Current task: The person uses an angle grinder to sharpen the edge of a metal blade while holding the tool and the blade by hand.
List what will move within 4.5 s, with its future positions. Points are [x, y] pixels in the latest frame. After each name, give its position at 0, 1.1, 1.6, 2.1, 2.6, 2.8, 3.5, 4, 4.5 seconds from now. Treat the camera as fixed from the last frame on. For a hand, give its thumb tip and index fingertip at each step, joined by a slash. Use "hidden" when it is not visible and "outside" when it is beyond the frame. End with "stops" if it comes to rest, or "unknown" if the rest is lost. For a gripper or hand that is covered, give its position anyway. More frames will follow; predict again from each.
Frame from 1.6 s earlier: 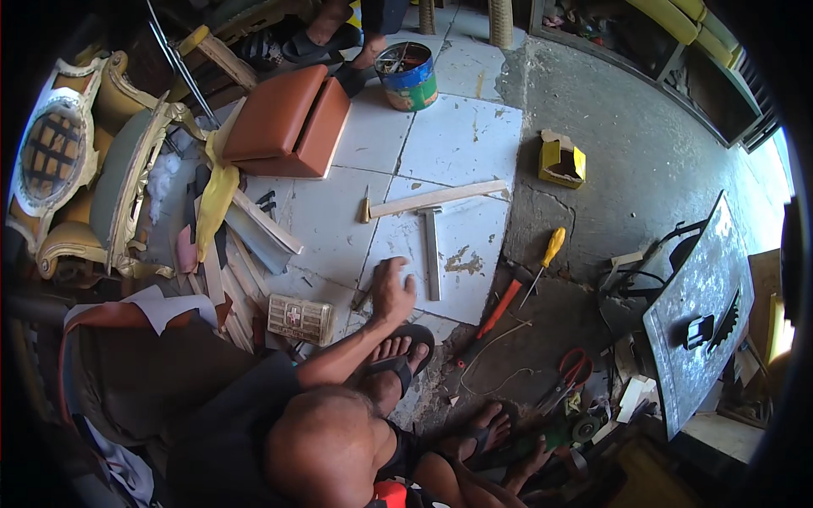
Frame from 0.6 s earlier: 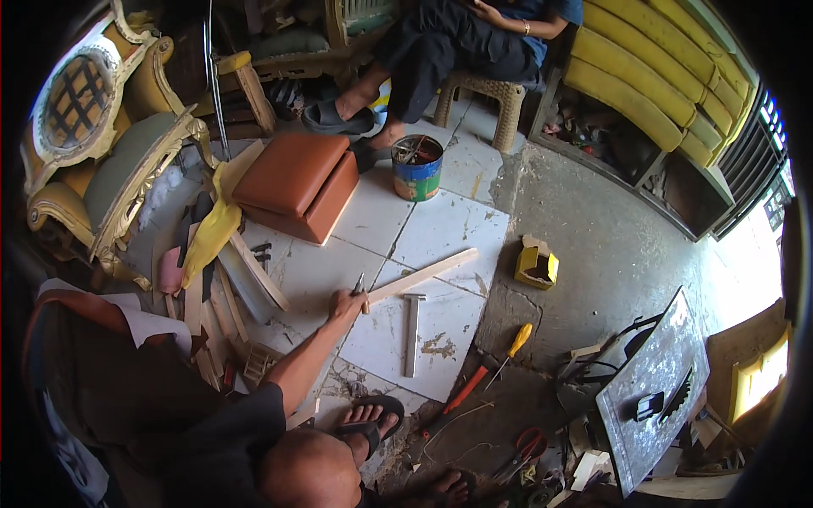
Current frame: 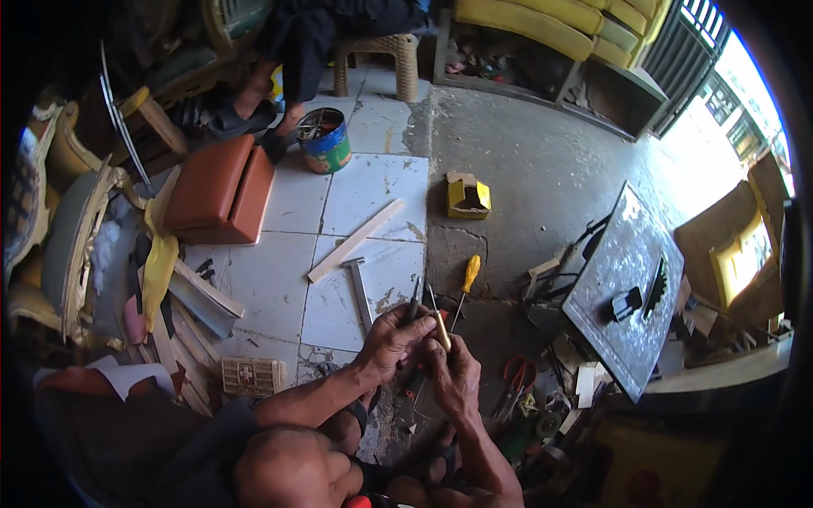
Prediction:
slim gray metal carving knife: [414, 301] [404, 300] [397, 301] [400, 308] [396, 304] [400, 304] [361, 278] [309, 214] [312, 215]
small wooden-handled knife: [440, 324] [427, 337] [417, 340] [420, 343] [415, 345] [418, 346] [380, 309] [320, 229] [345, 224]
left hand: [433, 313]/[434, 330] [413, 316]/[419, 320] [407, 316]/[410, 319] [413, 322]/[420, 333] [402, 318]/[412, 337] [407, 321]/[415, 339] [381, 288]/[389, 296] [303, 227]/[293, 215] [376, 330]/[381, 316]
right hand: [431, 343]/[433, 339] [426, 352]/[407, 365] [413, 354]/[399, 365] [414, 355]/[404, 361] [408, 359]/[399, 368] [410, 359]/[401, 370] [412, 360]/[407, 365] [432, 385]/[431, 386] [469, 491]/[481, 493]

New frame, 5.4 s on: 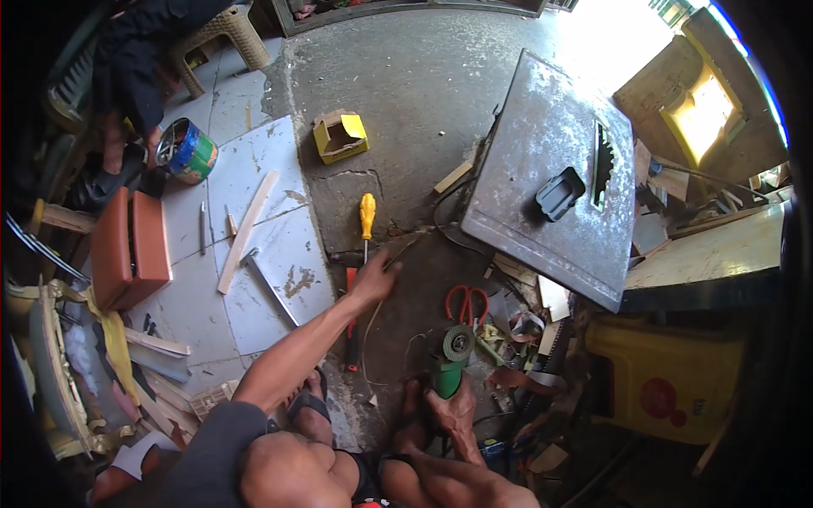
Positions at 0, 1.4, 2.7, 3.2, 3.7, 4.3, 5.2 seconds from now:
green angle grinder: [448, 376] [430, 362] [434, 372] stops
long pointed metal blade: [399, 250] [290, 312] [356, 340] [353, 333] [351, 339] [350, 332] [356, 335]
green grinding disc: [459, 343] [425, 330] hidden [420, 334] [420, 334] [420, 334] hidden
left hand: [398, 263]/[393, 264] [265, 347]/[276, 330] [321, 367]/[329, 344] [310, 372]/[325, 344] [308, 378]/[322, 350] [308, 377]/[320, 347] [310, 373]/[326, 349]
right hand: [429, 391]/[451, 369] [427, 374]/[457, 351] [413, 301]/[358, 304] [360, 317]/[355, 329] [415, 284]/[403, 292] [357, 318]/[347, 322] [390, 297]/[364, 320]

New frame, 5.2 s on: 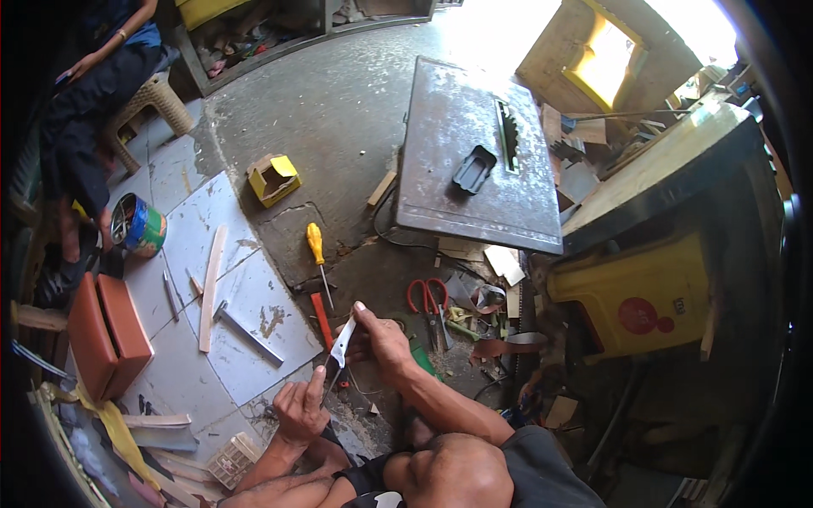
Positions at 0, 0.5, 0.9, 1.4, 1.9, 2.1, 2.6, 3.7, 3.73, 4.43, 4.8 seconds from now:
green angle grinder: [422, 361] [422, 361] hidden hidden hidden hidden hidden [403, 314] [401, 313] [390, 309] [381, 317]
long pointed metal blade: [340, 347] [351, 346] [364, 346] [364, 347] [360, 348] [357, 346] [350, 354] [342, 360] [347, 360] [372, 359] [368, 365]
left hand: [310, 396]/[318, 365] [319, 389]/[328, 363] [329, 394]/[340, 364] [332, 397]/[341, 363] [327, 390]/[340, 367] [328, 389]/[339, 366] [351, 379]/[342, 365] [356, 380]/[342, 383] [364, 382]/[349, 383] [379, 386]/[366, 370] [376, 393]/[361, 379]
right hand: [359, 303]/[343, 332] [379, 303]/[354, 330] [397, 303]/[368, 328] [397, 304]/[364, 332] [400, 301]/[361, 331] [387, 304]/[358, 330] [386, 308]/[364, 334] [392, 337]/[408, 318] [389, 332]/[405, 315] [371, 313]/[389, 306] [363, 318]/[377, 312]

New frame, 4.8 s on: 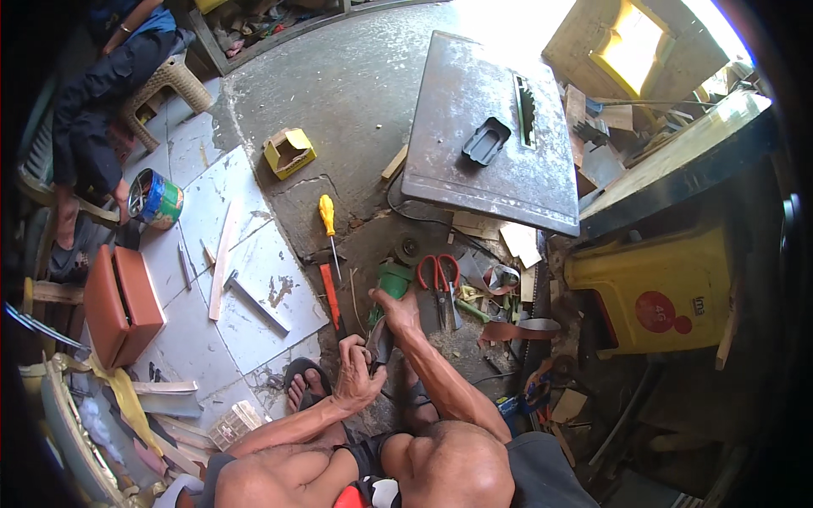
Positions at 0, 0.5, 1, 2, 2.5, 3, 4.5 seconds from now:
green angle grinder: [391, 291] [394, 293] [390, 301] [388, 307] [367, 364] [373, 385] [378, 331]
long pointed metal blade: [375, 339] [374, 342] [368, 341] [335, 314] [308, 310] stops
green grinding disc: [409, 248] [412, 254] [408, 256] [401, 262] [375, 308] [376, 338] [376, 320]
left hand: [381, 368]/[366, 353] [382, 373]/[366, 354] [382, 373]/[366, 353] [353, 326]/[331, 292] [380, 342]/[362, 314] [392, 360]/[374, 324] [375, 345]/[367, 313]
right hand: [374, 291]/[389, 286] [376, 299]/[387, 296] [376, 303]/[389, 297] [372, 316]/[381, 300] [413, 316]/[421, 306] [373, 305]/[379, 293] [385, 327]/[376, 314]

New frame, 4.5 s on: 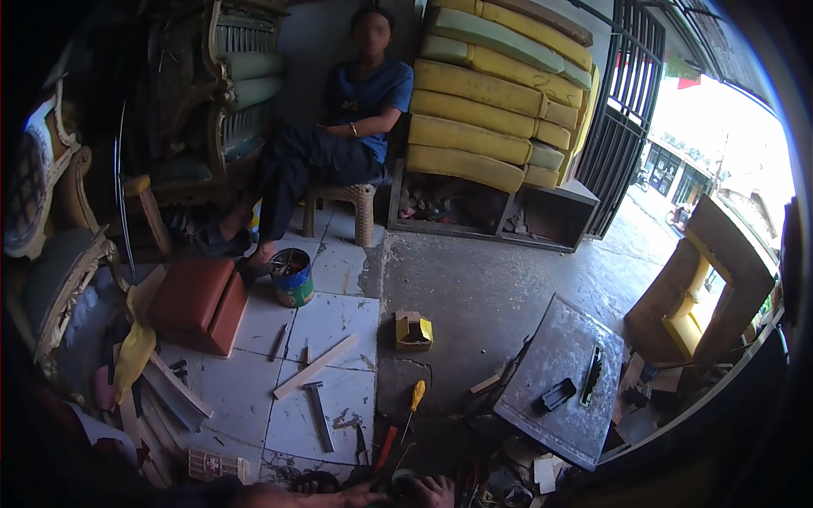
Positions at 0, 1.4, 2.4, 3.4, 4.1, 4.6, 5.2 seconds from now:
green angle grinder: [399, 491] [396, 497] [355, 505] outside outside outside outside
green grinding disc: [405, 483] hidden [380, 474] [398, 486] [399, 488] [417, 489] [438, 489]
small metal table saw: [564, 380] [564, 380] [572, 378] [588, 370] stops
left hand: [392, 498]/[396, 476] [391, 499]/[395, 480] [375, 492]/[377, 476] [389, 504]/[389, 489] [391, 506]/[392, 490] [388, 504]/[384, 491] [390, 506]/[388, 500]
right hand: [411, 490]/[411, 478] [400, 486]/[415, 465] [555, 432]/[543, 432] [401, 492]/[404, 473] [395, 491]/[411, 472] [436, 493]/[454, 482] outside

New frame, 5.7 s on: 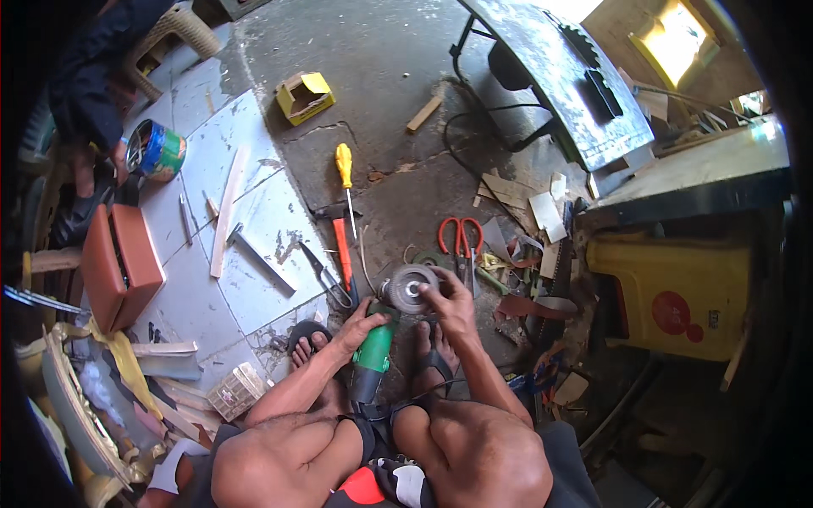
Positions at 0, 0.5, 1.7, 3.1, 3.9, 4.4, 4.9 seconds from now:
gray-brown sanding disc: [413, 288] [391, 291] [388, 283] [395, 284] stops
right hand: [424, 286]/[430, 271] [400, 287]/[406, 272] [418, 303]/[422, 283] [405, 289]/[408, 285] [409, 288]/[411, 279] [410, 290]/[410, 281] [400, 297]/[393, 267]

